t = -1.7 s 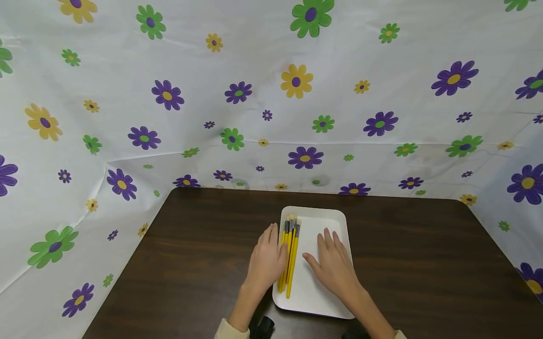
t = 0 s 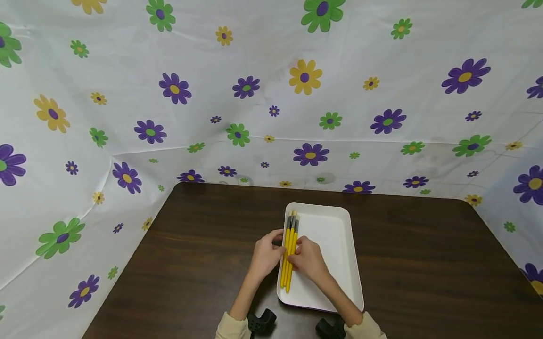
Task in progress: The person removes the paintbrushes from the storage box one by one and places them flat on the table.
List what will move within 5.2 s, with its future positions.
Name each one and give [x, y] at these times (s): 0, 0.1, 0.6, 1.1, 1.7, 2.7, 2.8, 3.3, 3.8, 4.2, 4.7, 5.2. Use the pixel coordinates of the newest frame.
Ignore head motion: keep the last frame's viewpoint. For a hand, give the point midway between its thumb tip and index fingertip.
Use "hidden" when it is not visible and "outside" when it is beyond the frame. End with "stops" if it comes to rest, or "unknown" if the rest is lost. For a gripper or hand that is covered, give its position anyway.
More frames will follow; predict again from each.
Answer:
yellow-handled paintbrush: [292, 253] [291, 254] [296, 252] [314, 244] [351, 235] [381, 248] stops
right hand: [295, 253] [295, 253] [299, 253] [317, 244] [355, 236] [387, 248] [387, 250] [388, 252] [389, 252] [391, 241] [369, 232] [345, 238]

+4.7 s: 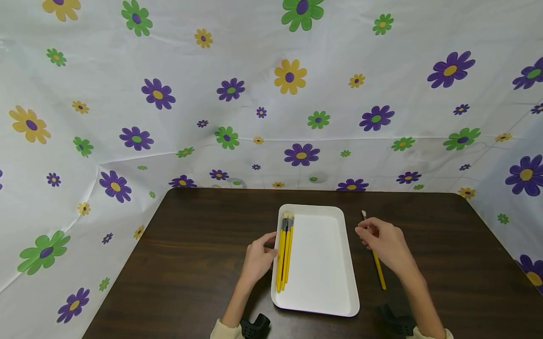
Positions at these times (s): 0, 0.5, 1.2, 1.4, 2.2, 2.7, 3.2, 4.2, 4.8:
right hand: [362, 231] [338, 238] [311, 250] [308, 250] [298, 252] [293, 251] [288, 252] stops

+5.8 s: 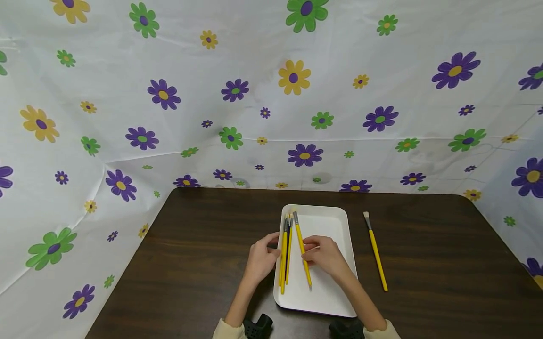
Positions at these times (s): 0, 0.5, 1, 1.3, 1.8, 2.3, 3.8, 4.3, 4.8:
yellow-handled paintbrush: [302, 249] [320, 233] [337, 228] [350, 227] [364, 231] [377, 238] [387, 246] stops
right hand: [306, 251] [324, 240] [342, 235] [356, 234] [372, 238] [385, 243] [396, 253] [397, 238] [395, 224]

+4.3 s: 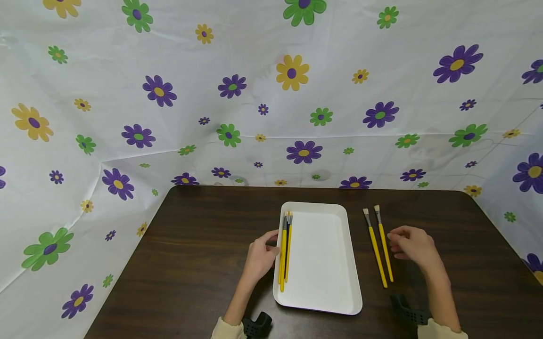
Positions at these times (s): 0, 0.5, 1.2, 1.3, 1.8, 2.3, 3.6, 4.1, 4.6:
right hand: [396, 236] [395, 221] [356, 220] [350, 222] [324, 231] [306, 242] [286, 254] stops

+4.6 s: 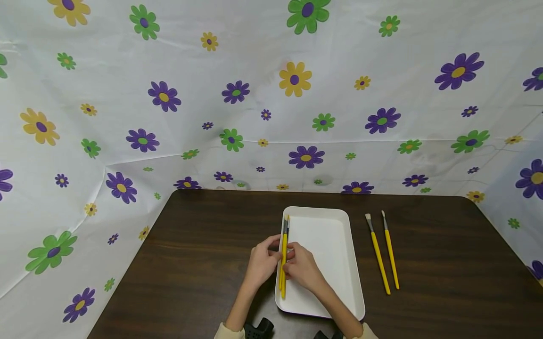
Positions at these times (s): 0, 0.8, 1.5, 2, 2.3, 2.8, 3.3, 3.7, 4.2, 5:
yellow-handled paintbrush: [285, 256] [286, 257] [290, 256] [296, 245] [304, 240] [318, 233] [344, 227] [355, 226] [368, 226] [385, 229]
right hand: [288, 259] [290, 259] [294, 256] [299, 248] [307, 243] [323, 237] [349, 229] [362, 229] [374, 231] [394, 233]

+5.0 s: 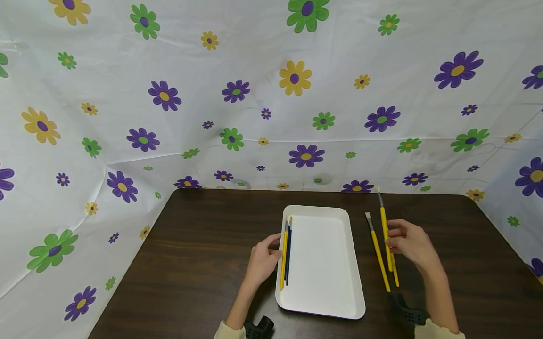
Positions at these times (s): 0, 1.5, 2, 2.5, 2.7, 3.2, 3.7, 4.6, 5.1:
yellow-handled paintbrush: [385, 228] hidden hidden [398, 249] stops

